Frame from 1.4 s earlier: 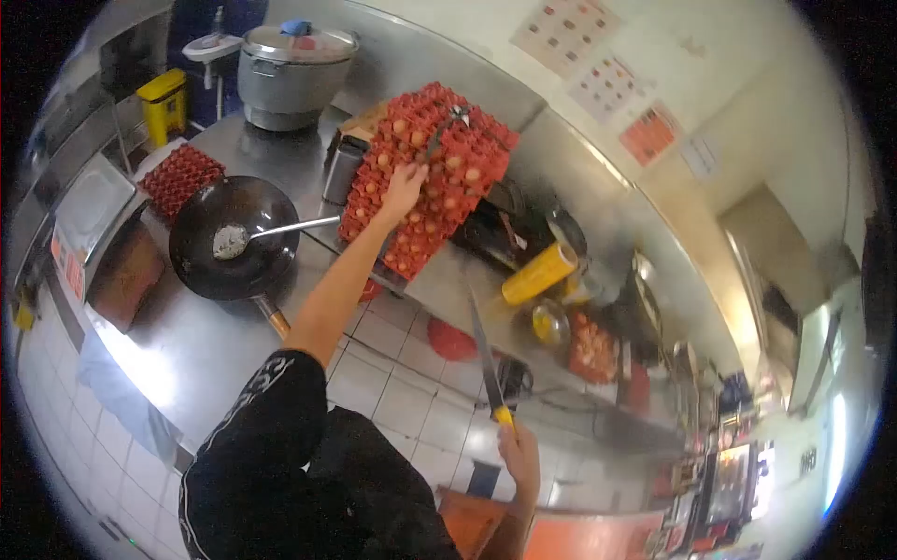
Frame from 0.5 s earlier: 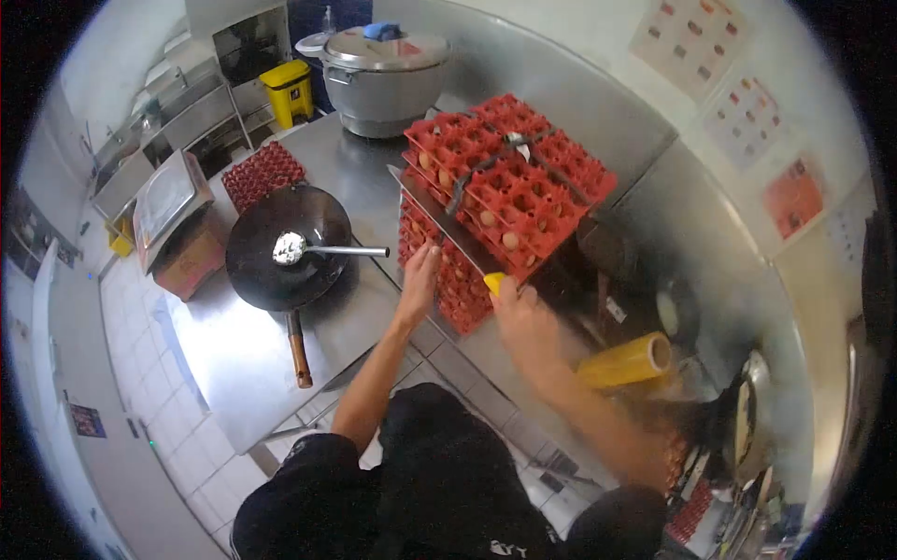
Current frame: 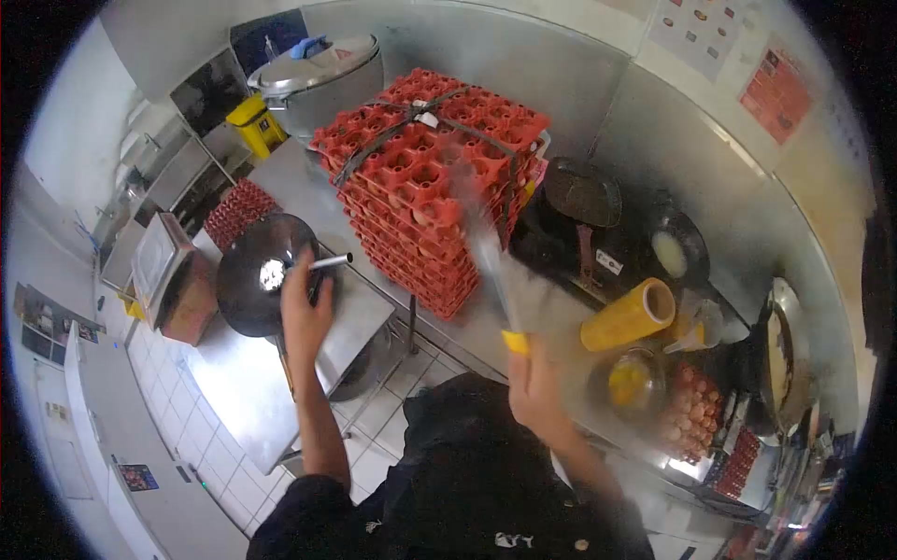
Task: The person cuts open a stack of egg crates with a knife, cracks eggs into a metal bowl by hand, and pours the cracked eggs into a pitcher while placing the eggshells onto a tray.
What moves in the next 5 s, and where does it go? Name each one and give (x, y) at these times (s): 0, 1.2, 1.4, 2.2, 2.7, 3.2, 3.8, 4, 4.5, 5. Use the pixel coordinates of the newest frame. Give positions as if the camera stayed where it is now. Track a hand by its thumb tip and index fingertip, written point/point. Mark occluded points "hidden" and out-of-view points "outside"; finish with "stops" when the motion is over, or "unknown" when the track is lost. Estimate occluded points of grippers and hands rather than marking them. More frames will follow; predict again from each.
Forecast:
long knife with yellow handle: (502, 294) (489, 273) (477, 275) (522, 272) (542, 349) (522, 343) (529, 336) stops
black packing strap: (418, 113) (420, 117) (415, 117) (400, 91) (406, 89) (438, 69) (453, 70) stops
empty red plastic egg crate: (428, 133) (428, 133) (428, 133) (428, 133) (428, 133) (428, 133) (428, 133) (425, 143) (421, 81) (201, 270)
left hand: (330, 285)/(314, 254) (512, 205)/(505, 195) (501, 215)/(492, 202) (529, 47)/(500, 49) (403, 76)/(411, 56) (412, 61)/(415, 39) (395, 79)/(399, 70) (409, 81)/(416, 69) (406, 35)/(411, 23) (149, 220)/(141, 197)
right hand: (509, 354)/(511, 343) (486, 308)/(463, 309) (479, 309)/(456, 310) (522, 308)/(503, 309) (536, 383)/(531, 392) (516, 375)/(531, 370) (510, 252)/(543, 234) (469, 168)/(508, 150) (422, 56)/(482, 48) (214, 273)/(233, 210)

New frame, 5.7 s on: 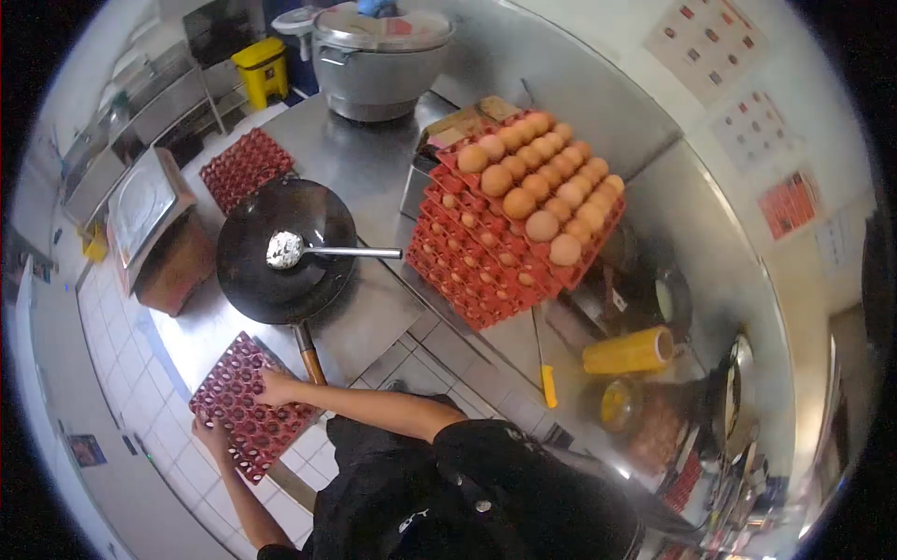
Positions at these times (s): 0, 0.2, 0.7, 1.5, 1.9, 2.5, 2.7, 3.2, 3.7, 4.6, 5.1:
long knife with yellow handle: (542, 353) (542, 353) (542, 353) (542, 353) (542, 353) (543, 353) (556, 385) (606, 447) (573, 406) (576, 396) (576, 396)
empty red plastic egg crate: (255, 403) (259, 388) (281, 395) stops
brown egg: (565, 249) (565, 249) (565, 249) (565, 247) (560, 243) (557, 353) (541, 357) (591, 405) (536, 395) (563, 406) (565, 414)
round metal bowl: (619, 405) (619, 405) (619, 405) (619, 405) (619, 405) (619, 405) (619, 405) (619, 405) (619, 405) (618, 404) (669, 407)
left hand: (214, 418)/(198, 408) (220, 398)/(202, 386) (211, 308)/(198, 286) (570, 274)/(593, 236) (565, 260)/(591, 231) (575, 358)/(578, 346) (556, 358)/(558, 355) (605, 401)/(604, 400) (551, 387)/(549, 388) (579, 398)/(575, 398) (582, 404)/(576, 403)
right hand: (256, 399)/(257, 365) (298, 385)/(285, 364) (568, 427)/(568, 414) (595, 446)/(595, 437) (599, 405)/(602, 389) (540, 388)/(550, 379) (547, 425)/(557, 415) (592, 478)/(595, 477) (575, 433)/(581, 424) (621, 431)/(618, 427) (673, 435)/(674, 426)

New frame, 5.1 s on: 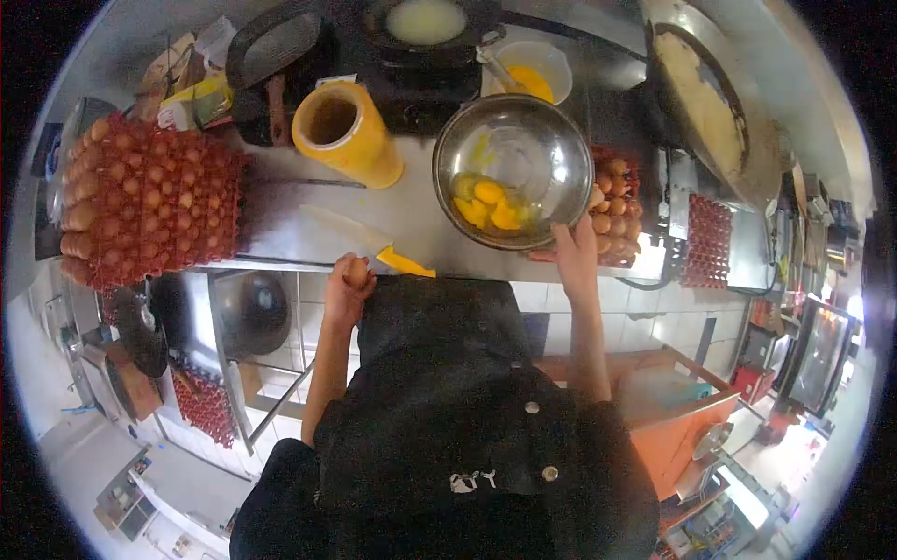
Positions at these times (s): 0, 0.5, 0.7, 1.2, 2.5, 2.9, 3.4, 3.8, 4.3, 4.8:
brown egg: (357, 273) (360, 255) (360, 250) (377, 230) (376, 231) (378, 232) stops
round metal bowl: (513, 172) (592, 92) (600, 65) (597, 41) (593, 16) (592, 17) (602, 18) (599, 14) (592, 13) (574, 31)
left hand: (348, 257)/(355, 255) (346, 237)/(351, 236) (347, 232)/(352, 230) (376, 217)/(377, 215) (380, 220)/(380, 221) (386, 224)/(383, 221) (392, 230)/(390, 227) stops
right hand: (557, 224)/(560, 200) (634, 148)/(635, 126) (640, 118)/(645, 100) (628, 88)/(634, 76) (617, 61)/(628, 50) (615, 61)/(624, 53) (613, 62)/(629, 55) (605, 57)/(624, 50) (601, 55)/(611, 48) (617, 66)/(610, 67)

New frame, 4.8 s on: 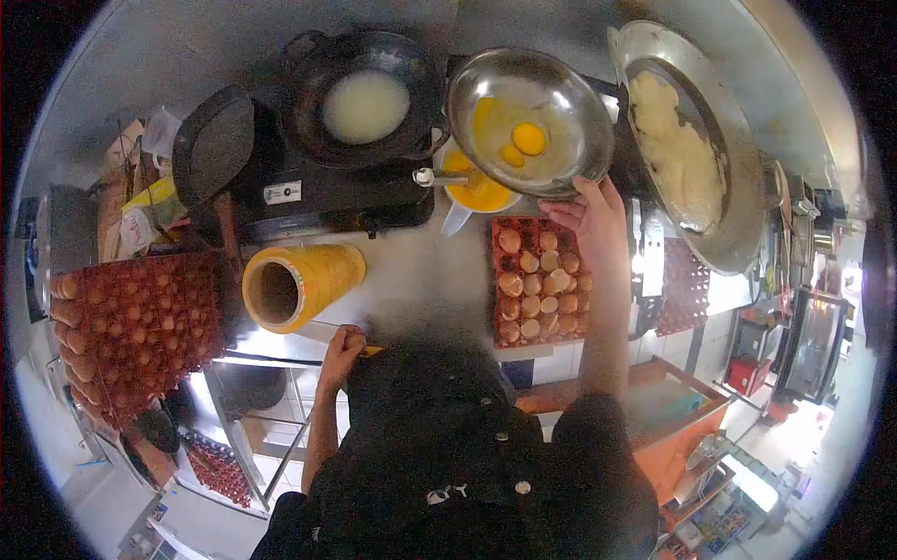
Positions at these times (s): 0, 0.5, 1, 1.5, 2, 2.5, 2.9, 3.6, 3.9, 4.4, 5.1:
brown egg: (355, 340) (357, 339) (358, 338) (357, 340) (374, 321) (380, 312) (379, 313) stops
round metal bowl: (530, 123) (508, 158) (504, 154) (494, 171) (497, 189) (517, 152) (520, 139) (531, 104) (546, 96) (559, 85) (560, 86)
left hand: (363, 342)/(361, 334) (365, 342)/(363, 333) (368, 342)/(363, 332) (367, 346)/(362, 330) (384, 332)/(377, 311) (388, 324)/(385, 302) (386, 326)/(383, 304) stops
right hand: (580, 175)/(573, 166) (573, 201)/(563, 186) (570, 203)/(563, 184) (567, 213)/(558, 193) (578, 223)/(568, 200) (585, 214)/(585, 185) (584, 207)/(590, 174) (563, 176)/(587, 147) (565, 168)/(596, 143) (567, 158)/(610, 136) (564, 157)/(600, 137)

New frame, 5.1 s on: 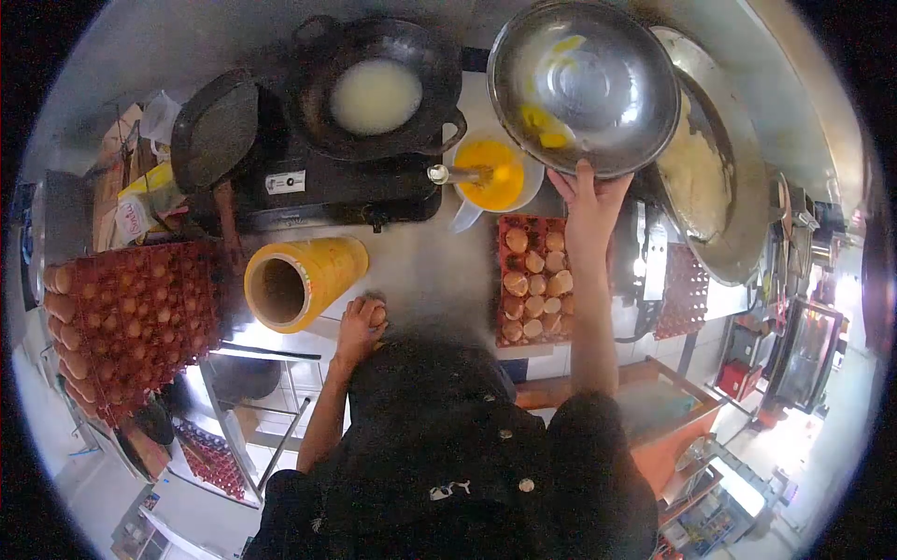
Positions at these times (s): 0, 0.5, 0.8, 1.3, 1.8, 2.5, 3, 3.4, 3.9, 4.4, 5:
brown egg: (377, 314) (376, 314) (377, 315) (378, 315) (378, 315) (374, 313) (358, 331) (323, 365) hidden hidden hidden
round metal bowl: (583, 90) (594, 88) (599, 87) (603, 87) (605, 87) (601, 93) (575, 125) (538, 144) (518, 121) (350, 162) (169, 483)
left hand: (383, 324)/(381, 304) (384, 324)/(381, 306) (383, 324)/(380, 306) (383, 325)/(380, 306) (384, 325)/(381, 305) (385, 324)/(382, 308) (371, 335)/(366, 320) (329, 363)/(330, 354) (315, 392)/(317, 383) (302, 449)/(308, 444) (312, 525)/(316, 523)
right hand: (583, 163)/(619, 144) (586, 161)/(631, 145) (590, 160)/(638, 146) (593, 161)/(641, 147) (596, 161)/(648, 149) (591, 165)/(634, 153) (585, 207)/(611, 180) (554, 237)/(593, 194) (536, 209)/(546, 183) (500, 301)/(496, 241) (190, 491)/(181, 475)

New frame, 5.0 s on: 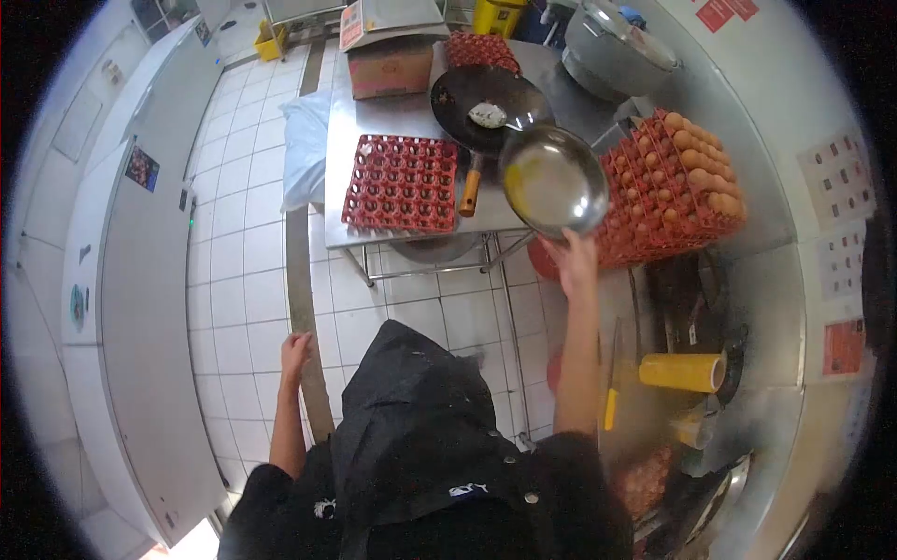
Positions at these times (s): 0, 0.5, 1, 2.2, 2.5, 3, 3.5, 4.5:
round metal bowl: (554, 182) (507, 105) (491, 97) (583, 12) (521, 70) (553, 144) (611, 445) (645, 435)
left hand: (309, 334)/(307, 338) (322, 420)/(325, 429) (325, 416)/(325, 423) (381, 356)/(377, 367) (379, 359)/(374, 365) (338, 302)/(334, 310) (454, 291)/(446, 292) (546, 348)/(538, 350)
right hand: (567, 228)/(569, 217) (530, 130)/(547, 118) (526, 115)/(532, 87) (607, 43)/(621, 34) (551, 99)/(572, 81) (558, 183)/(548, 181) (583, 467)/(580, 461) (627, 450)/(626, 453)

